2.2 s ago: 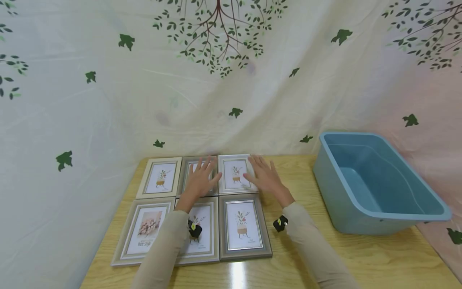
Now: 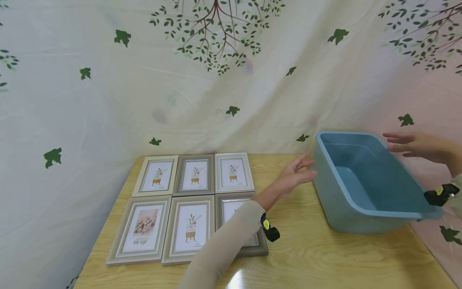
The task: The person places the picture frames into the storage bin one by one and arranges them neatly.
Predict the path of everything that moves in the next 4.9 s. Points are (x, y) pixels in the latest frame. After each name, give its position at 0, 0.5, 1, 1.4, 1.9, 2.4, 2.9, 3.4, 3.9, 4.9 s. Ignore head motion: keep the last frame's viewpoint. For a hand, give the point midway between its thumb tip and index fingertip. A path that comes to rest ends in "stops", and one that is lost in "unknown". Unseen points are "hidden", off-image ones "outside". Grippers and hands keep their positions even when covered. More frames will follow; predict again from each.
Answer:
blue plastic storage bin: (369, 183) (369, 183) (367, 183) (354, 181) (334, 179) (317, 178) (303, 177) (297, 177) stops
left hand: (313, 163) (328, 169) (330, 169) (317, 166) (297, 163) (279, 161) (265, 161) (257, 161) (257, 161) (168, 150)
right hand: (385, 141) (393, 152) (391, 155) (378, 157) (360, 158) (343, 156) (328, 156) (321, 157) stops

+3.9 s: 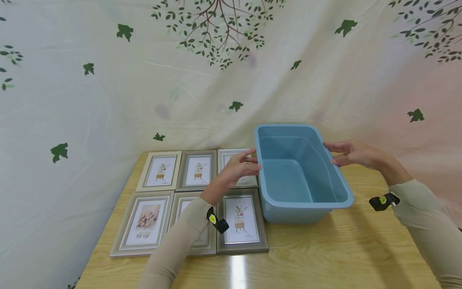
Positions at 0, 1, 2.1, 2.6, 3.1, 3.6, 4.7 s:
left hand: (260, 157) (171, 145) (145, 162) (147, 165) stops

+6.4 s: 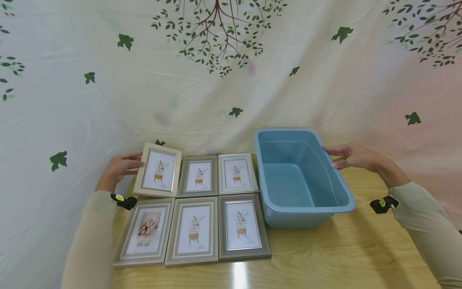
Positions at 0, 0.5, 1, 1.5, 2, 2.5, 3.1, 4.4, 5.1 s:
cream picture frame: (159, 170) (159, 163) (166, 156) (180, 147) (201, 144) (225, 131) (254, 114) (289, 123) (291, 132)
left hand: (144, 158) (142, 152) (146, 145) (161, 136) (182, 131) (204, 117) (231, 103) (272, 110) (279, 120)

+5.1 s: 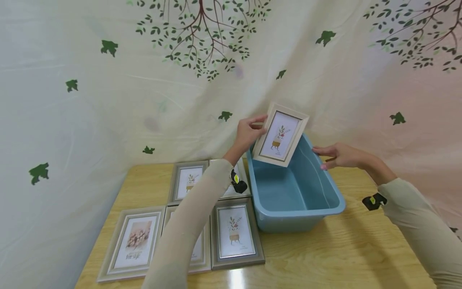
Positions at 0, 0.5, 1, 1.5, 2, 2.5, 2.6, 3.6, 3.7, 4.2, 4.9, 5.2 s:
cream picture frame: (280, 135) (280, 139) (281, 142) (281, 142) (284, 139) (280, 146) (280, 148) (276, 153) stops
left hand: (268, 122) (271, 126) (272, 128) (275, 126) (273, 126) (268, 133) (268, 135) (266, 131) (265, 131) (262, 130) (258, 128) (257, 127)

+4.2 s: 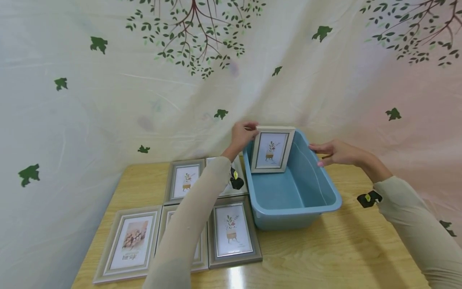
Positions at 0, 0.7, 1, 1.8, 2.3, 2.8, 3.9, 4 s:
left hand: (259, 128) (255, 126) (254, 126) (233, 132) (201, 146) (179, 160) (172, 174) (172, 174)

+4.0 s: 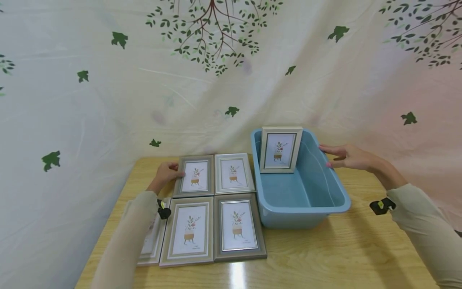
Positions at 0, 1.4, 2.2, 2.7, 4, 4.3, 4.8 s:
grey picture frame with silver trim: (195, 176) (195, 175) (195, 172) (195, 169) (195, 167) (193, 167) (193, 164)
left hand: (182, 169) (182, 167) (181, 162) (180, 158) (177, 156) (176, 156) (175, 152)

